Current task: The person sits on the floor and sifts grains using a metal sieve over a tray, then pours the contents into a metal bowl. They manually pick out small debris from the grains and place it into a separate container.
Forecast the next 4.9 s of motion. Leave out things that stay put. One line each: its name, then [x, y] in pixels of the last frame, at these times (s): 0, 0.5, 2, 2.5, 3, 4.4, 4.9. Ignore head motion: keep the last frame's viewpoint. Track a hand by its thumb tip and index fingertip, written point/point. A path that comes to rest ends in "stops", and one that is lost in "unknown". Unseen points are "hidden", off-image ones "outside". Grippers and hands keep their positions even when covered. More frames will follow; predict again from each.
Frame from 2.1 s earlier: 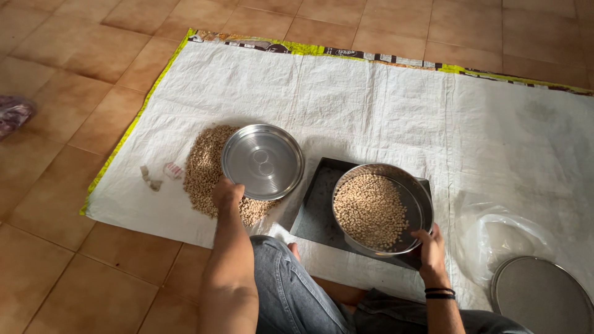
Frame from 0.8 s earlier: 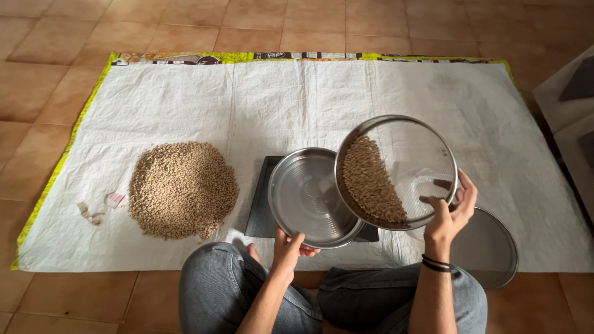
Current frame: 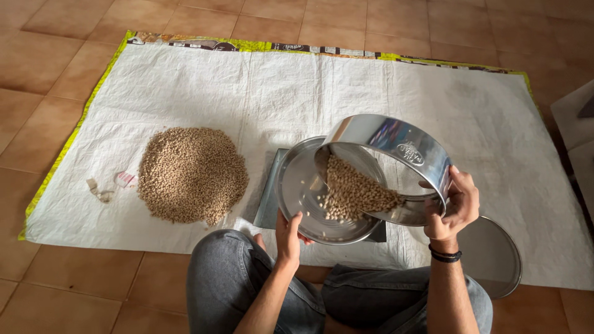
round steel plate: [331, 190] [325, 187] [261, 167] [270, 174] [264, 171] [351, 213] [345, 217]
deep steel sieve: [385, 170] [364, 183] [391, 181] [328, 208] [325, 204] [301, 183] [301, 183]
left hand: [298, 213]/[297, 203] [290, 209]/[291, 198] [224, 204]/[218, 194] [227, 206]/[224, 194] [229, 207]/[222, 197] [289, 215]/[297, 206] [290, 212]/[294, 201]
right hand: [434, 197]/[453, 169] [415, 212]/[434, 183] [428, 213]/[435, 205] [359, 222]/[364, 213] [360, 218]/[368, 205] [401, 218]/[396, 200] [401, 219]/[405, 202]

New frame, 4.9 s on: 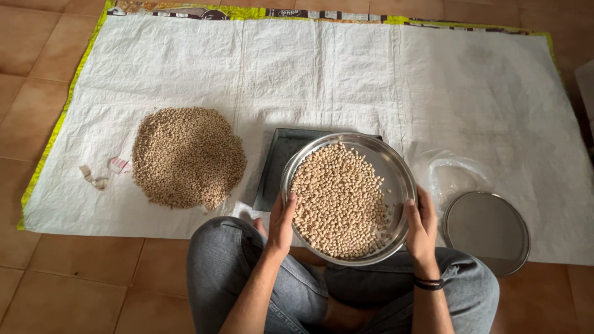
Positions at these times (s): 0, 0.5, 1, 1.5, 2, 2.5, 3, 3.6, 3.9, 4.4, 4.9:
round steel plate: [349, 199] [353, 211] [357, 221] [353, 219] [357, 228] [330, 200] [321, 186] [321, 184] stops
left hand: [290, 196]/[295, 183] [288, 196]/[292, 191] [294, 193]/[302, 180] [289, 192]/[296, 180] [305, 201]/[305, 182] [285, 182]/[279, 174] [277, 172]/[275, 164] [280, 170]/[273, 162] [291, 176]/[291, 167] [290, 197]/[295, 185] [299, 207]/[303, 200]
right hand: [409, 200]/[414, 180] [410, 183]/[403, 170] [425, 218]/[420, 203] [412, 233]/[418, 210] [418, 212]/[405, 201] [381, 199]/[383, 195] [364, 182]/[367, 181] [364, 179]/[369, 176] [355, 197]/[356, 182] [336, 212]/[325, 203] [338, 208]/[331, 198]

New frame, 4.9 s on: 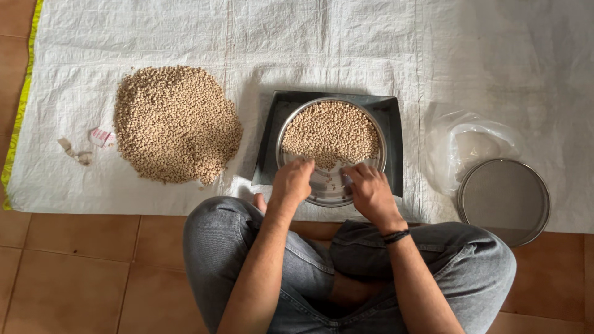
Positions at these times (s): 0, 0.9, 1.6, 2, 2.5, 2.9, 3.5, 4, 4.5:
left hand: [307, 176]/[311, 169] [309, 179]/[311, 176] [308, 181]/[313, 176] [317, 191]/[322, 188] [316, 193]/[325, 191] [309, 175]/[311, 167] [313, 174]/[322, 162] [318, 161]/[321, 153] [320, 155]/[318, 153]
right hand: [351, 182]/[344, 171] [341, 187]/[334, 181] [353, 181]/[343, 168] [344, 188]/[332, 180] [350, 185]/[340, 172] [340, 178]/[338, 162] [339, 182]/[334, 167] [339, 166]/[336, 163] [336, 164]/[337, 162]

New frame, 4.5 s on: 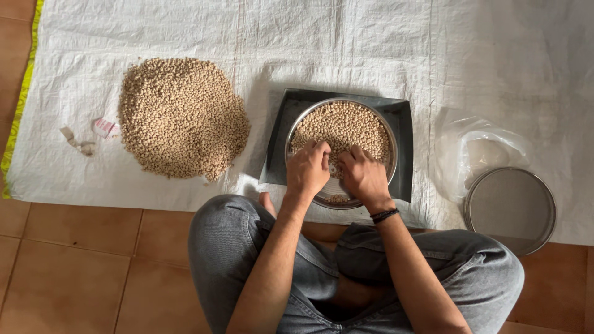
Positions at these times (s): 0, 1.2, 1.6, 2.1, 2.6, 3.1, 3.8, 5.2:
flat round mesh disc: [510, 212] [510, 212] [510, 212] [517, 212] [554, 188] [487, 165] [496, 168] [506, 191]
left hand: [326, 154]/[325, 152] [339, 154]/[335, 153] [329, 151]/[327, 151] [329, 149]/[325, 148] [340, 148]/[335, 148] [341, 151]/[343, 152] [327, 145]/[335, 146] [334, 156]/[339, 152]
right hand: [343, 163]/[343, 161] [521, 165]/[518, 160] [482, 187]/[483, 184] [476, 200]/[478, 205] [534, 180]/[536, 177] [446, 168]/[455, 166] [518, 180]/[536, 170] [552, 215]/[554, 217]

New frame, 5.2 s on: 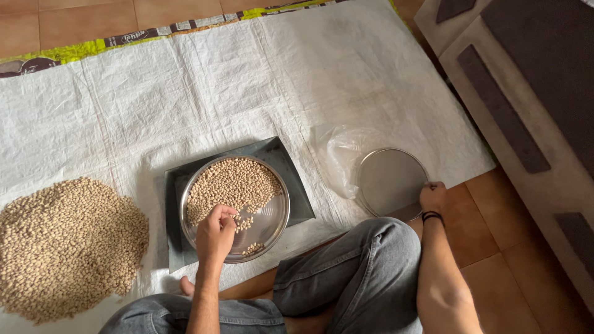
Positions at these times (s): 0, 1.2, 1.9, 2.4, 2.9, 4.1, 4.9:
left hand: [228, 219]/[234, 213] [204, 216]/[206, 213] [208, 233]/[206, 234] [225, 224]/[226, 224] [177, 220]/[190, 219] [236, 224]/[232, 227] [247, 217]/[247, 219]
right hand: [427, 177]/[431, 178] [266, 221]/[258, 215] [271, 214]/[269, 207] [259, 218]/[255, 214] [258, 223]/[257, 220] [278, 211]/[269, 202] [273, 209]/[271, 206]

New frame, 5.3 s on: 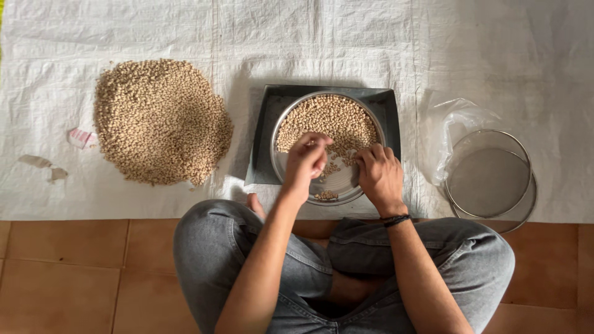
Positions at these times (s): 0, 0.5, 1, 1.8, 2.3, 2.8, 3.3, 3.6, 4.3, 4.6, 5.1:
left hand: [324, 143]/[331, 146] [334, 153]/[335, 169] [307, 166]/[307, 151] [275, 131]/[286, 135] [321, 149]/[322, 153] [315, 171]/[316, 165] [325, 168]/[322, 168] [296, 143]/[307, 146] [303, 163]/[297, 166] [300, 159]/[301, 156] [309, 170]/[312, 165]
right hand: [358, 158]/[358, 157] [364, 159]/[363, 153] [355, 164]/[350, 160] [360, 164]/[352, 164] [354, 169]/[347, 164] [354, 169]/[347, 168] [347, 176]/[339, 172] [346, 177]/[336, 174] [339, 180]/[329, 174] [340, 179]/[332, 174] [336, 174]/[331, 164]

